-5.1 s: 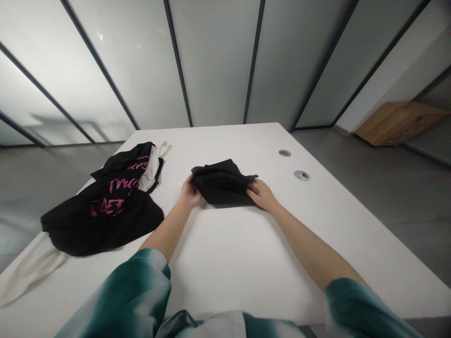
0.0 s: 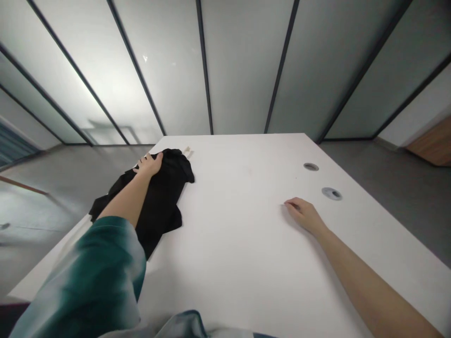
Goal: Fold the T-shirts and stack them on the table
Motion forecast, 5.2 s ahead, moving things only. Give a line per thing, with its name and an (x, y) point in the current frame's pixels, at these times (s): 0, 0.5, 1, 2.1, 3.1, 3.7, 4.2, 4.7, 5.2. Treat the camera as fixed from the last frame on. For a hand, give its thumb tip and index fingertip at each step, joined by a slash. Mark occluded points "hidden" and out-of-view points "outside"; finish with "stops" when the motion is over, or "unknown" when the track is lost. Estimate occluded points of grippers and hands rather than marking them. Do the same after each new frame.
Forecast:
right hand: (287, 205)/(284, 206) (285, 200)/(281, 200) (268, 195)/(267, 188) unknown

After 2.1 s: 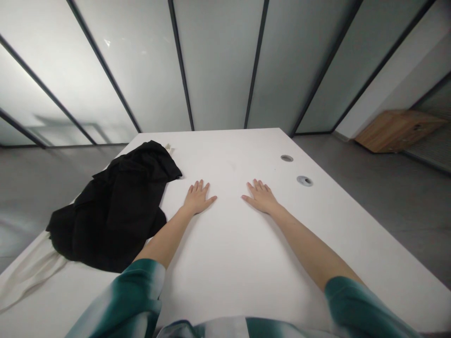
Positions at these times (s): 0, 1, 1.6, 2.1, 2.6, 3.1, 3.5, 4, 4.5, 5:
black Nike T-shirt: (125, 201) (125, 201) (125, 201) (125, 201) (125, 201) (125, 201) (135, 195) (222, 183) (219, 183) (224, 191)

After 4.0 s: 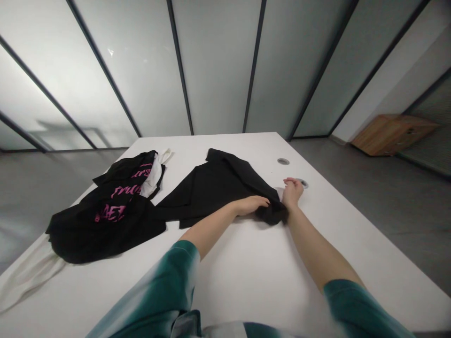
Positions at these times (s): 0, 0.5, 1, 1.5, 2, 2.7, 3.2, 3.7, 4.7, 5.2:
black Nike T-shirt: (220, 186) (217, 186) (222, 194) (226, 194) (229, 157) (221, 172) (220, 170) (221, 175) (223, 198) (224, 197)
left hand: (265, 204)/(269, 206) (177, 167)/(174, 161) (230, 185)/(225, 174) (226, 179)/(224, 178) (212, 133)/(207, 118) (217, 208)/(205, 195) (196, 166)/(200, 170) (201, 180)/(202, 186) (186, 187)/(182, 185) (191, 191)/(189, 180)
right hand: (288, 183)/(284, 177) (256, 191)/(253, 180) (253, 194)/(256, 180) (281, 176)/(277, 176) (264, 120)/(268, 106) (256, 179)/(260, 174) (260, 155)/(255, 160) (230, 192)/(232, 188) (278, 183)/(277, 185) (262, 184)/(262, 183)

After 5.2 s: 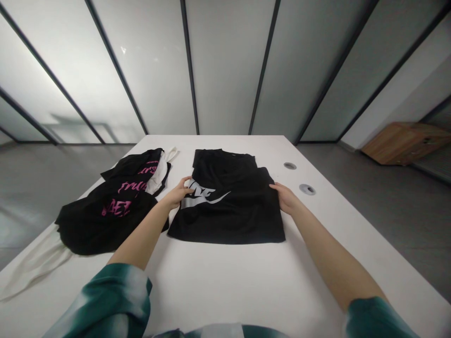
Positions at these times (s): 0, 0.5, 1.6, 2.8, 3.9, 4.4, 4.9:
black Nike T-shirt: (228, 198) (228, 203) (230, 201) hidden (232, 209) stops
left hand: (195, 190)/(193, 178) (196, 193)/(194, 183) (204, 197)/(200, 189) (211, 190)/(205, 180) unknown
right hand: (268, 187)/(267, 186) (282, 186)/(282, 189) (264, 205)/(263, 196) unknown

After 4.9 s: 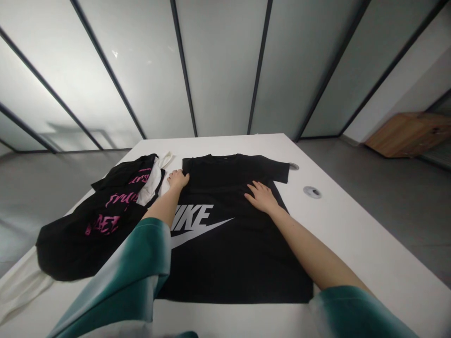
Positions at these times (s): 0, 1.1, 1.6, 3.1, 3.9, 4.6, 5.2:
left hand: (187, 174)/(182, 172) (187, 165)/(184, 163) (189, 170)/(184, 162) (212, 189)/(206, 180) (213, 189)/(206, 180) unknown
right hand: (246, 193)/(248, 185) (245, 193)/(247, 185) (245, 194)/(247, 185) (276, 178)/(275, 175) (283, 169)/(286, 167) (255, 165)/(250, 158) (243, 174)/(236, 168)

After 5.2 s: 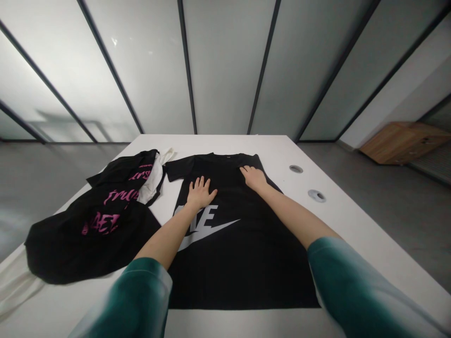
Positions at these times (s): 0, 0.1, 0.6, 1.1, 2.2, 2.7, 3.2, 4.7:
right hand: (246, 175)/(239, 168) (247, 176)/(239, 169) (246, 171)/(249, 164) (253, 171)/(254, 164) (261, 189)/(256, 183) stops

